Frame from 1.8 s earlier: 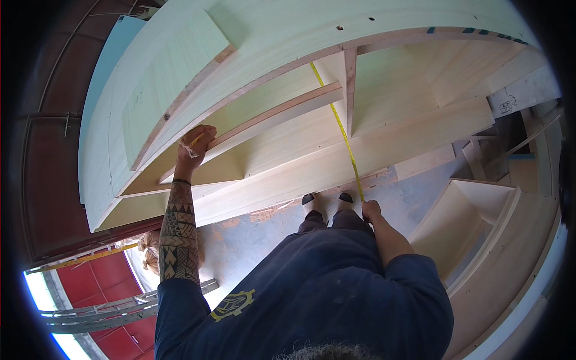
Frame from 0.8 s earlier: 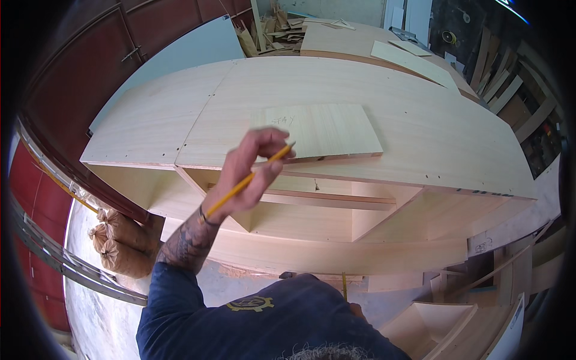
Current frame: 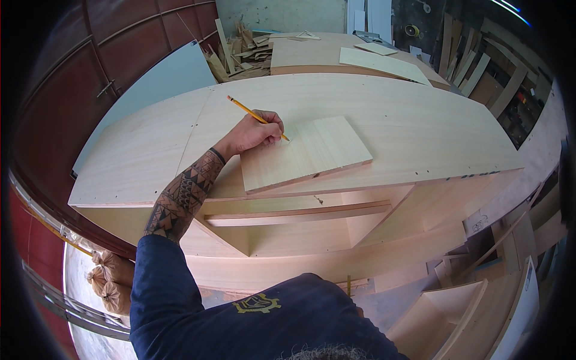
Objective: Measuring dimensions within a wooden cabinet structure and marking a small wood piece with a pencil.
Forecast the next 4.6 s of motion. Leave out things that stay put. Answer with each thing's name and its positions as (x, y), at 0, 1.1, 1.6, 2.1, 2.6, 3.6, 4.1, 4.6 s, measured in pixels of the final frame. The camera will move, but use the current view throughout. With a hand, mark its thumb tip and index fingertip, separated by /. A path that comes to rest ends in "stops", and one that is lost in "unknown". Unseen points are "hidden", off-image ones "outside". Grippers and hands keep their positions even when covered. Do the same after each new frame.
small plywood board: (304, 154) (316, 150) stops
yellow pencil: (258, 118) (267, 116) (269, 117) (288, 233) (327, 225) (255, 135) (253, 128) (258, 129)
tape measure with yellow blade: (351, 301) (348, 304) (349, 302) (357, 285) (353, 261) (354, 222) stops
left hand: (279, 134)/(279, 136) (289, 128)/(289, 131) (292, 127)/(291, 131) (327, 228)/(330, 229) (359, 218)/(353, 223) (292, 128)/(289, 117) (285, 124)/(286, 116) (289, 126)/(293, 119)
right hand: (344, 309)/(347, 309) (345, 311)/(346, 311) (343, 304)/(345, 305) (357, 282)/(354, 275) (351, 257)/(351, 253) (355, 217)/(353, 217) stops

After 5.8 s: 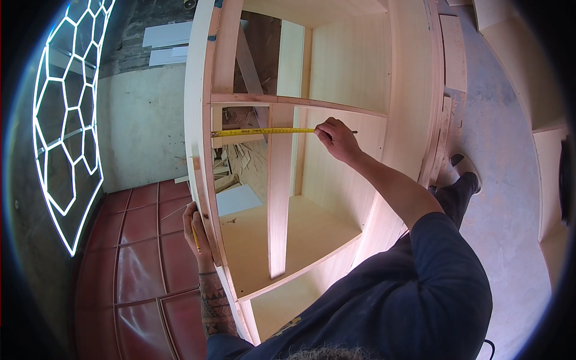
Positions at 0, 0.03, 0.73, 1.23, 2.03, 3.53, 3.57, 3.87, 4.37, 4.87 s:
yellow pencil: (195, 237) (195, 237) (197, 237) (201, 236) (203, 238) (205, 244) stops
tape measure with yellow blade: (324, 133) (324, 133) (324, 132) (328, 131) (332, 136) (332, 144) stops
left hand: (195, 213)/(195, 204) (195, 213)/(195, 204) (196, 214)/(196, 204) (197, 214)/(196, 205) (200, 218)/(198, 212) (203, 224)/(200, 219) stops
right hand: (317, 131)/(319, 131) (317, 131)/(319, 131) (317, 131)/(319, 130) (321, 132)/(322, 131) (324, 137)/(326, 136) (326, 145)/(329, 144) stops

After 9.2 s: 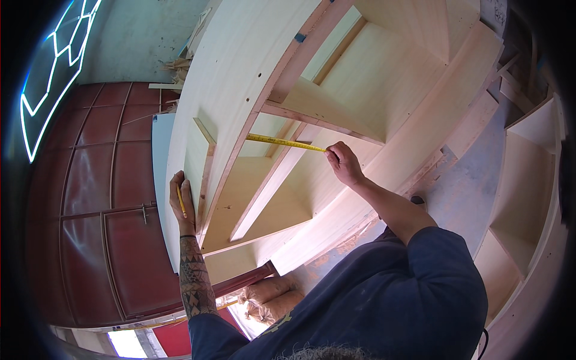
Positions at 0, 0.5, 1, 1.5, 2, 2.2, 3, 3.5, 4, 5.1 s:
small plywood board: (199, 169) (199, 169) (199, 169) (199, 169) (199, 169) (198, 171) (190, 183) stops
yellow pencil: (181, 201) (182, 200) (183, 200) (188, 198) (194, 190) (192, 189) (185, 200) (183, 193) (178, 184) (181, 184)
tape measure with yellow blade: (333, 155) (334, 156) (334, 157) (342, 158) (367, 185) (372, 191) (392, 192) (438, 195) (430, 197) (430, 194)
left hand: (185, 182)/(182, 173) (186, 182)/(182, 173) (186, 182)/(183, 173) (190, 179)/(184, 171) (192, 178)/(186, 171) (190, 177)/(186, 170) (179, 180)/(177, 170) (193, 181)/(196, 180) (188, 174)/(192, 172) (192, 173)/(196, 173)
right hand: (327, 152)/(329, 152) (328, 153)/(330, 153) (328, 153)/(332, 153) (335, 155)/(337, 155) (360, 181)/(361, 180) (364, 188)/(367, 186) (385, 190)/(388, 189) (429, 193)/(435, 194) (423, 198)/(427, 197) (421, 197)/(427, 195)

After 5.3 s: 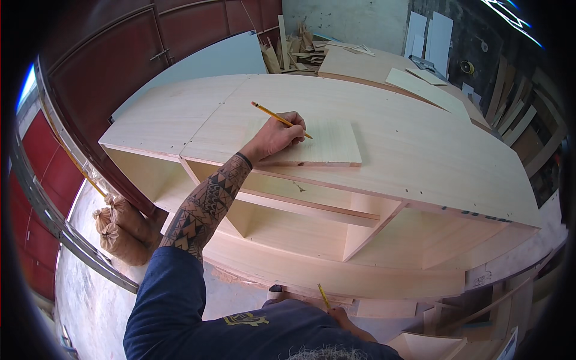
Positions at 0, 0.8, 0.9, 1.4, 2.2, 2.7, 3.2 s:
small plywood board: (311, 143) (303, 155) (304, 165) (293, 206) outside outside (139, 354)
yellow pencil: (283, 120) (256, 137) (258, 141) (251, 163) (235, 289) outside outside
tape measure with yellow blade: (332, 313) (318, 308) (312, 291) (291, 247) outside outside (150, 349)
left hand: (302, 129)/(303, 131) (270, 127)/(271, 123) (274, 131)/(276, 127) (265, 155)/(272, 148) (226, 292)/(228, 288) outside outside
right hand: (327, 309)/(329, 312) (318, 292)/(315, 294) (316, 275)/(309, 274) (304, 226)/(311, 218) outside outside (141, 353)/(147, 352)

